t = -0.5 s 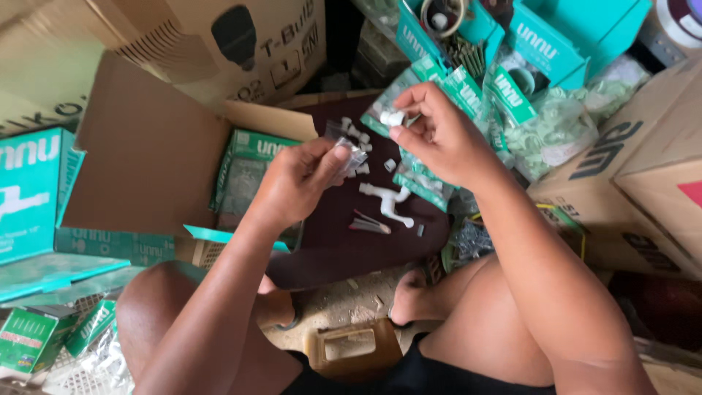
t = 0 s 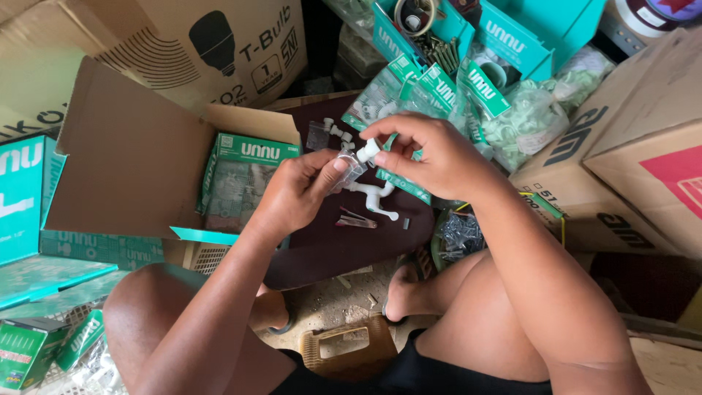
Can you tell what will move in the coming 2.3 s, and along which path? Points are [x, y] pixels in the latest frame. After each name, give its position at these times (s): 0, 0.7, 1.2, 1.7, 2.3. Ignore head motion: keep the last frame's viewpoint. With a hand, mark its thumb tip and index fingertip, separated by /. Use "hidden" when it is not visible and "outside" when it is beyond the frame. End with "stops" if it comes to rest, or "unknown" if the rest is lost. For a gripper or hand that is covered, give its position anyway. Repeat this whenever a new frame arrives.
small clear plastic bag: [349, 170] [362, 169] [365, 172] [351, 179] [340, 186]
small white plastic fitting: [369, 150] [374, 153] [373, 165] [353, 183] [347, 181]
left hand: [343, 163]/[353, 166] [359, 163]/[366, 164] [364, 159]/[373, 171] [353, 169]/[360, 188] [355, 183]/[355, 179]
right hand: [376, 157]/[367, 135] [380, 163]/[380, 139] [378, 162]/[374, 153] [363, 179]/[360, 175] [348, 197]/[350, 192]

